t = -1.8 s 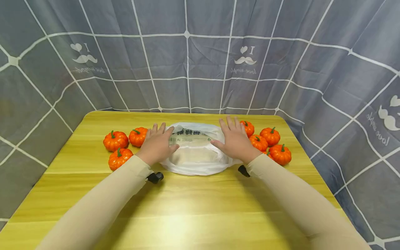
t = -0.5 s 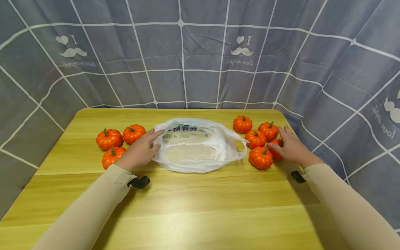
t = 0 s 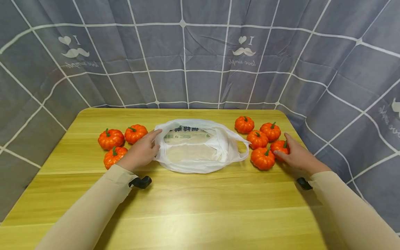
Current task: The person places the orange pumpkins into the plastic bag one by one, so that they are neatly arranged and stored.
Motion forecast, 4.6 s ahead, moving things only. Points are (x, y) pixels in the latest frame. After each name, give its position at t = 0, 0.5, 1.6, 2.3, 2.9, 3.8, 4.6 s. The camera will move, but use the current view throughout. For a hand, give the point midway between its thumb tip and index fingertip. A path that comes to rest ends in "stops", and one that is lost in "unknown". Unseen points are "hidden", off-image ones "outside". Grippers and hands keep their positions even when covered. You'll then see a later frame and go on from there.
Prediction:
small orange pumpkin: (280, 149) (280, 149) (249, 123) (195, 131) (178, 138) (175, 140) (174, 138)
right hand: (277, 141) (276, 146) (244, 121) (189, 130) (174, 136) stops

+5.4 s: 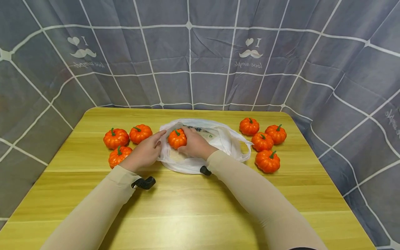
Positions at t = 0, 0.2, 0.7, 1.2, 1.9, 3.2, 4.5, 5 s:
small orange pumpkin: (267, 162) (267, 162) (267, 162) (267, 162) (267, 162) (267, 160) (250, 129) (207, 133)
right hand: (177, 138) (178, 137) (184, 130) (221, 120) (262, 145) (263, 160) (247, 128) (205, 131)

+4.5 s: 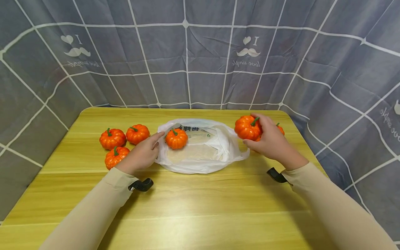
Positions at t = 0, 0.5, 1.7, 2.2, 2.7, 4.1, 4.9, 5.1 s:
small orange pumpkin: (248, 128) (205, 133) (194, 137) stops
right hand: (245, 127) (203, 131) (193, 136) (193, 137) (194, 136) (213, 119) (254, 127) (256, 131)

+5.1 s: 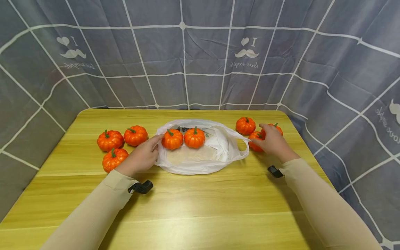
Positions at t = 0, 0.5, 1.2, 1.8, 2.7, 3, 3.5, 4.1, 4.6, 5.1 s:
small orange pumpkin: (256, 142) (256, 141) (256, 141) (256, 141) (256, 141) (257, 139) (256, 121) (215, 131) (212, 136) (213, 140)
right hand: (254, 132) (254, 138) (252, 141) (253, 141) (253, 141) (255, 137) (252, 119) (212, 130) (208, 136) (210, 140)

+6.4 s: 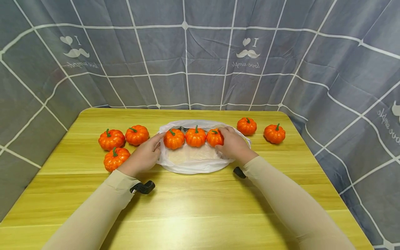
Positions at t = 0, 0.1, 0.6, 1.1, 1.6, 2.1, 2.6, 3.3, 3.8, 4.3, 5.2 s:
right hand: (215, 137) (215, 137) (216, 135) (216, 135) (217, 135) (227, 120) (243, 114) (243, 119) (243, 122) stops

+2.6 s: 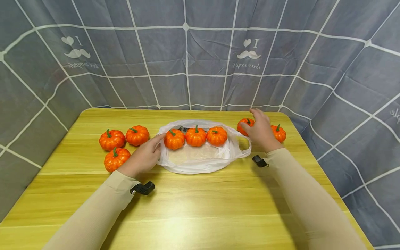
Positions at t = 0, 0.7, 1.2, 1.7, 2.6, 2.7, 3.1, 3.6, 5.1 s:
small orange pumpkin: (246, 126) (246, 126) (245, 127) (245, 126) (245, 127) (245, 127) (245, 127) (245, 127) (184, 151)
right hand: (243, 116) (243, 121) (243, 123) (243, 124) (243, 124) (243, 124) (243, 124) (243, 124) (178, 148)

